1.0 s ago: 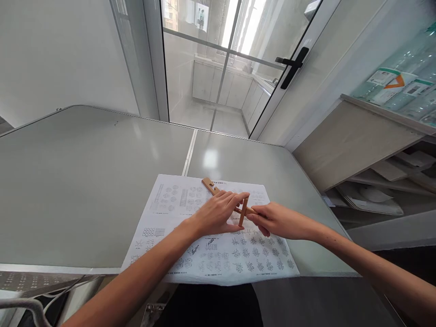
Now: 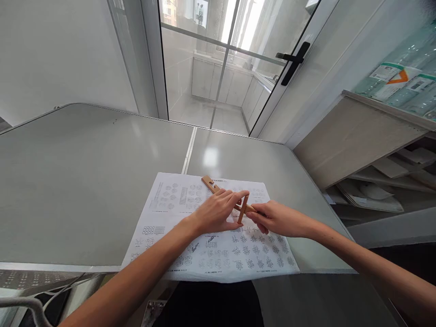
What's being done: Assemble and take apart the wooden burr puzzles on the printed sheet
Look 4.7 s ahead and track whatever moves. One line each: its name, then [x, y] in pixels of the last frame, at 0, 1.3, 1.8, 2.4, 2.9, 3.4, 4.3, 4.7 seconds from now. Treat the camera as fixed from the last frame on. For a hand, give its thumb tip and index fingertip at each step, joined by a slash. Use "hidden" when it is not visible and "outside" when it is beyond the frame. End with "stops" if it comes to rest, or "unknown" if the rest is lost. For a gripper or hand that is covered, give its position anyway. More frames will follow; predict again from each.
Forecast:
flat brown notched wooden plate: [240, 209] [241, 207] [240, 207] [244, 205] [241, 206] [240, 202] [242, 197] [242, 198]
flat brown wooden plate with oval slot: [243, 209] [245, 206] [243, 206] [252, 207] [251, 204] [248, 203] [261, 201] [262, 203]
left hand: [241, 223]/[250, 195] [245, 226]/[249, 192] [247, 228]/[250, 193] [242, 205]/[241, 204] [252, 220]/[247, 201] [243, 194]/[237, 207] [241, 188]/[242, 205] [240, 189]/[243, 206]
right hand: [246, 213]/[261, 227] [248, 211]/[262, 225] [247, 212]/[259, 227] [255, 211]/[264, 225] [253, 213]/[262, 226] [255, 212]/[243, 198] [261, 197]/[249, 193] [263, 201]/[251, 195]

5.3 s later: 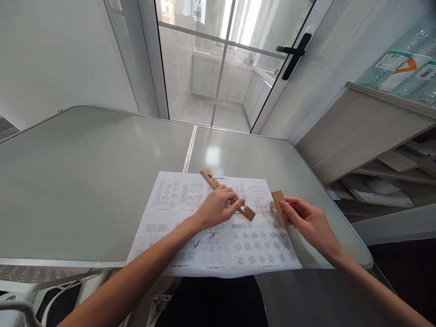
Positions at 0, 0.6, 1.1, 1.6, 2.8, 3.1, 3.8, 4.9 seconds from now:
flat brown notched wooden plate: [210, 179] [210, 179] [210, 179] [204, 174] [206, 183] [181, 181] [185, 186] [185, 186]
flat brown notched wooden plate: [243, 209] [243, 213] [236, 207] [233, 214] [219, 192] [195, 183] stops
flat brown wooden plate with oval slot: [282, 208] [260, 215] [246, 214] [238, 210] [230, 198] [209, 183] [200, 178] [200, 178]
left hand: [246, 199]/[234, 210] [244, 202]/[237, 204] [239, 200]/[238, 191] [230, 192]/[222, 179] [240, 205]/[235, 192] [219, 183]/[211, 175] [232, 200]/[237, 203] [231, 200]/[237, 202]
right hand: [282, 204]/[278, 204] [259, 212]/[256, 214] [245, 210]/[243, 214] [241, 210]/[242, 219] [247, 210]/[242, 211] [247, 211]/[243, 213] [250, 208]/[246, 209] [268, 203]/[282, 200]

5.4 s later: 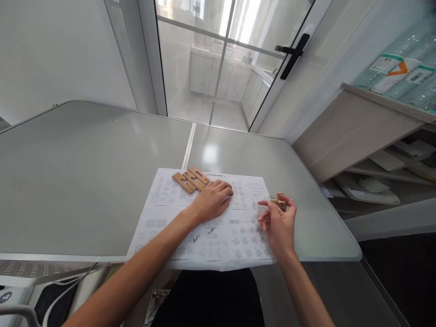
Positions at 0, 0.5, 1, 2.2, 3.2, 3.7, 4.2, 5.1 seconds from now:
pale notched wooden burr bar: [280, 202] [275, 199] [266, 198] [246, 200] [242, 202] [241, 204] stops
pale notched wooden burr bar: [278, 203] [275, 202] [266, 201] [248, 202] [244, 204] [243, 207] [246, 207] [247, 205]
pale notched wooden burr bar: [279, 204] [275, 202] [265, 200] [244, 201] [241, 204] stops
left hand: [230, 197]/[234, 198] [230, 197]/[234, 198] [230, 197]/[234, 198] [235, 205]/[239, 195] [237, 210]/[240, 206] [236, 207]/[234, 208] [238, 208]/[233, 206] [234, 214]/[236, 208]
right hand: [267, 200]/[281, 199] [265, 201]/[271, 197] [258, 203]/[261, 201] [243, 214]/[244, 212] [243, 218]/[244, 217] [243, 217]/[243, 216] [247, 207]/[247, 205] [248, 206]/[248, 207]

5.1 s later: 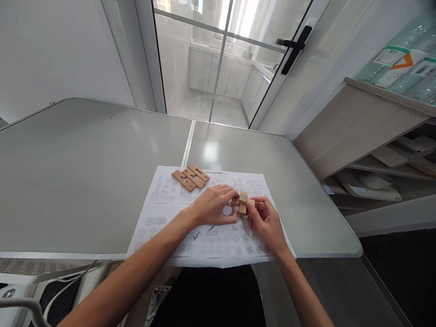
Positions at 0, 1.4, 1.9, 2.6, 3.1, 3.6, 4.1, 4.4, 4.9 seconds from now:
left hand: [234, 211]/[236, 205] [244, 216]/[238, 204] [245, 216]/[237, 205] [245, 216]/[237, 205] [244, 216]/[240, 200] [246, 221]/[244, 196] [240, 211]/[243, 195] [242, 211]/[245, 195] [245, 216]/[240, 196]

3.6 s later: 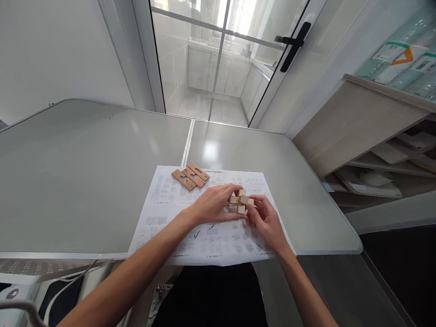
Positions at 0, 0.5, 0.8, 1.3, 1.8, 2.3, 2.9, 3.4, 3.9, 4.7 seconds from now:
pale notched wooden burr bar: [242, 202] [239, 200] [241, 201] [239, 200] [238, 194] [242, 200] [236, 190] [236, 190] [239, 194] [242, 198]
pale notched wooden burr bar: [247, 202] [245, 201] [246, 202] [244, 202] [244, 198] [247, 204] [242, 194] [243, 193] [246, 196] [248, 199]
pale notched wooden burr bar: [240, 201] [238, 201] [242, 205] [240, 200] [238, 196] [243, 203] [256, 195] hidden hidden hidden
left hand: [246, 219]/[244, 194] [239, 210]/[243, 193] [242, 209]/[245, 193] [245, 214]/[240, 195] [246, 209]/[242, 188] [242, 207]/[248, 192] [239, 199]/[238, 184] [241, 199]/[237, 182] [244, 204]/[244, 187] [243, 204]/[249, 191]
right hand: [249, 204]/[247, 201] [251, 202]/[249, 199] [249, 203]/[246, 201] [246, 205]/[245, 201] [250, 204]/[247, 195] [243, 208]/[248, 189] [252, 199]/[260, 190] [240, 206]/[245, 192] [248, 201]/[246, 200] [249, 202]/[246, 207]

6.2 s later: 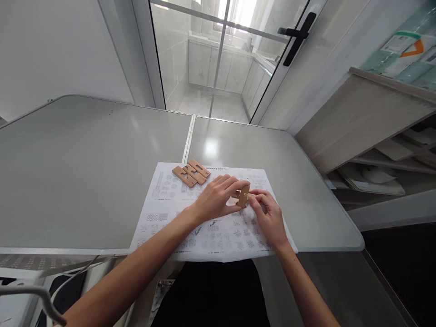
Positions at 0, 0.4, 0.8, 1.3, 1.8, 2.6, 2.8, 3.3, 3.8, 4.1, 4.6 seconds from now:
pale notched wooden burr bar: [243, 195] [242, 195] [244, 196] [244, 197] [244, 198] [235, 183] [231, 182] [232, 188] [231, 189] [231, 190] [233, 194]
left hand: [245, 201]/[250, 189] [245, 202]/[248, 189] [243, 201]/[249, 189] [242, 198]/[250, 188] [244, 196]/[252, 192] [242, 191]/[235, 174] [237, 190]/[231, 174] [237, 197]/[231, 183] [237, 200]/[232, 184] [237, 201]/[234, 183] [235, 201]/[240, 184]
right hand: [251, 197]/[248, 205] [251, 197]/[247, 206] [252, 197]/[248, 206] [252, 197]/[249, 203] [252, 193]/[248, 204] [262, 193]/[251, 197] [266, 193]/[257, 196] [263, 198]/[256, 210] [255, 190]/[255, 201] [253, 190]/[258, 203] [251, 196]/[259, 209]

